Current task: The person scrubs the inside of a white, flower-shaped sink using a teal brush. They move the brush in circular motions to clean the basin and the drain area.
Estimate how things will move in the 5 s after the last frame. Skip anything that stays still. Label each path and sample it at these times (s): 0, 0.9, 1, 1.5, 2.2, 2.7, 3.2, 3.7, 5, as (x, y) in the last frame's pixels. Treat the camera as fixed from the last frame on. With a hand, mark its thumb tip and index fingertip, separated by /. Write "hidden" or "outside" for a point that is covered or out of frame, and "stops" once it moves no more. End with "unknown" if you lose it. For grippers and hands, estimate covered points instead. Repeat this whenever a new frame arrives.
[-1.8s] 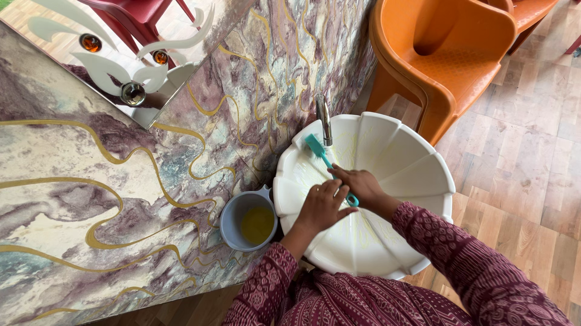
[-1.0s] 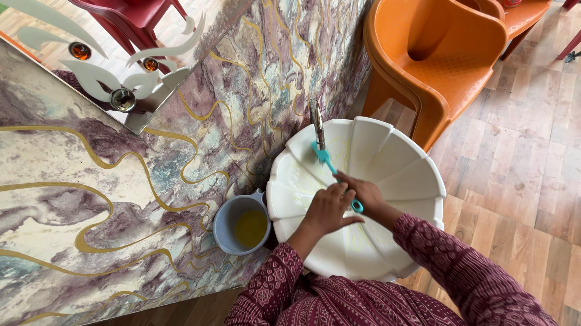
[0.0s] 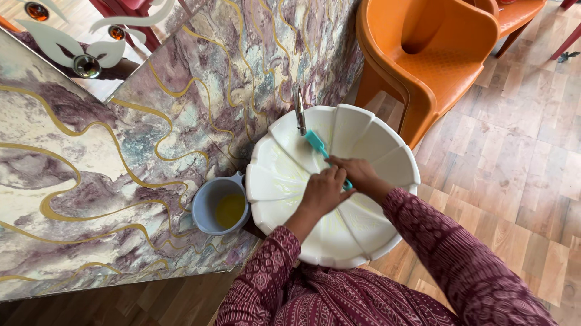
teal scrub brush: (329, 158) (346, 165) (357, 149) (369, 151) (377, 202) (348, 201) (344, 199) (343, 209) (361, 190)
left hand: (355, 190)/(340, 177) (362, 201)/(352, 185) (361, 194)/(354, 177) (372, 198)/(366, 179) (431, 201)/(406, 190) (400, 198)/(376, 195) (393, 211)/(367, 205) (396, 217)/(369, 206) (404, 177)/(383, 175)
right hand: (337, 173)/(327, 159) (354, 181)/(349, 163) (357, 173)/(354, 154) (370, 170)/(367, 152) (393, 209)/(381, 200) (366, 210)/(345, 200) (355, 216)/(338, 200) (353, 224)/(336, 214) (385, 198)/(355, 195)

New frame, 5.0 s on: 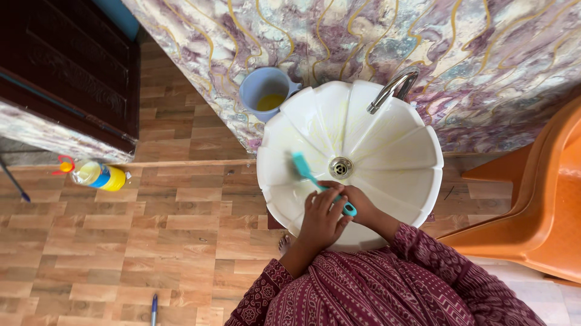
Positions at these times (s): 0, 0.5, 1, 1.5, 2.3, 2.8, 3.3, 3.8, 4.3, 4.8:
teal scrub brush: (320, 187) (316, 200) (315, 201) (331, 209) (337, 196) (336, 203) (341, 208) (343, 189) (339, 204) (352, 190)
left hand: (352, 218)/(344, 199) (364, 230)/(351, 212) (364, 226)/(351, 208) (374, 228)/(366, 209) (367, 220)/(366, 204) (375, 228)/(372, 207) (384, 234)/(375, 207) (380, 221)/(367, 193) (385, 227)/(373, 200) (383, 210)/(375, 194)
right hand: (327, 213)/(317, 187) (336, 222)/(321, 197) (339, 230)/(323, 201) (354, 234)/(338, 207) (349, 215)/(335, 194) (350, 232)/(338, 210) (353, 212)/(337, 204) (351, 196)/(338, 189) (353, 205)/(339, 200) (364, 205)/(357, 188)

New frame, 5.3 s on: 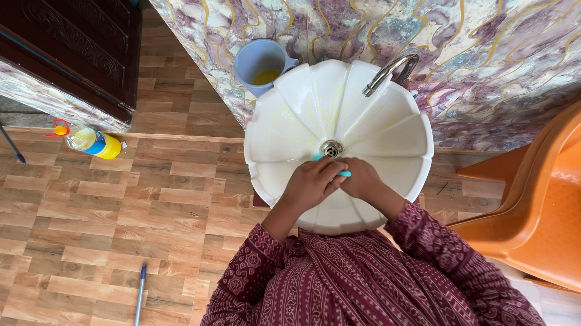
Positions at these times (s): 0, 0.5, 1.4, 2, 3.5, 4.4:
teal scrub brush: (330, 166) (338, 165) (341, 163) (338, 166) (337, 124) (347, 114)
left hand: (348, 178)/(345, 168) (350, 181)/(347, 170) (355, 185)/(355, 170) (343, 193)/(348, 176) (410, 240)/(405, 231) (400, 241)/(388, 230)
right hand: (330, 174)/(332, 170) (338, 176)/(338, 169) (345, 176)/(343, 165) (343, 193)/(339, 163) (330, 144)/(330, 131) (340, 135)/(341, 118)

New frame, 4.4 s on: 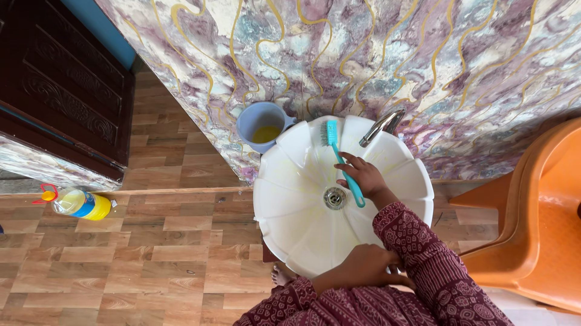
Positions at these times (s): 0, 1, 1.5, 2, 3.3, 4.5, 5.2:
teal scrub brush: (342, 164) (339, 185) (335, 174) (336, 170) (334, 199) (340, 173) (362, 198)
left hand: (409, 284)/(395, 273) (355, 234)/(349, 222) (340, 219)/(339, 205) (338, 210)/(338, 202) (345, 242)/(344, 225) (343, 218)/(343, 207) (366, 242)/(363, 227)
right hand: (338, 183)/(337, 167) (339, 200)/(338, 186) (343, 219)/(337, 193) (344, 205)/(335, 186) (349, 224)/(338, 198) (346, 200)/(340, 188) (361, 221)/(353, 209)

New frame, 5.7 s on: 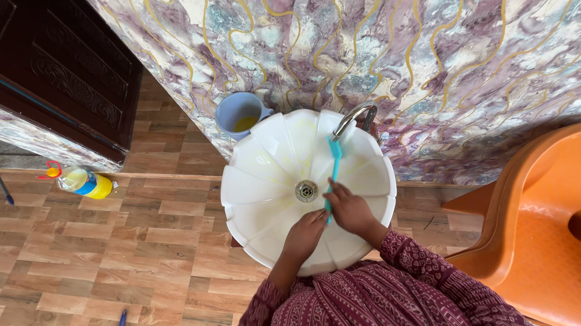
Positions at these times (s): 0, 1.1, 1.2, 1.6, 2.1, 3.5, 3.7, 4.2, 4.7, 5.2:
teal scrub brush: (334, 180) (336, 190) (346, 179) (348, 183) (343, 190) (318, 194) (314, 175) (315, 173) (314, 184) (316, 199)
left hand: (327, 226)/(328, 213) (331, 234)/(325, 224) (327, 226)/(324, 216) (327, 228)/(321, 219) (325, 230)/(322, 219) (327, 227)/(321, 220) (319, 212)/(318, 205) (319, 217)/(318, 208) (322, 223)/(321, 212) (326, 235)/(323, 225)
right hand: (332, 209)/(325, 194) (329, 212)/(330, 201) (332, 206)/(333, 196) (329, 210)/(332, 200) (328, 212)/(330, 202) (320, 220)/(315, 198) (318, 204)/(314, 183) (317, 207)/(314, 187) (318, 210)/(316, 193) (316, 213)/(314, 199)

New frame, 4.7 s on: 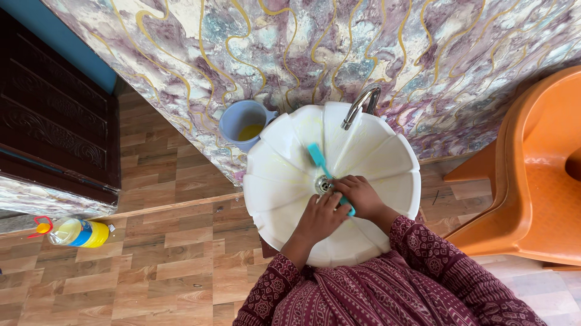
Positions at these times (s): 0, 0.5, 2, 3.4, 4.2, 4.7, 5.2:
teal scrub brush: (330, 180) (335, 195) (331, 179) (304, 186) (313, 163) (305, 177) (308, 164)
left hand: (347, 216)/(345, 205) (355, 227)/(350, 218) (350, 220)/(343, 209) (342, 217)/(335, 218) (337, 208)/(333, 184) (340, 217)/(336, 185) (337, 208)/(331, 179)
right hand: (339, 205)/(334, 188) (337, 209)/(332, 196) (337, 204)/(330, 187) (324, 192)/(318, 184) (322, 195)/(320, 172) (317, 199)/(311, 181) (320, 194)/(318, 172)

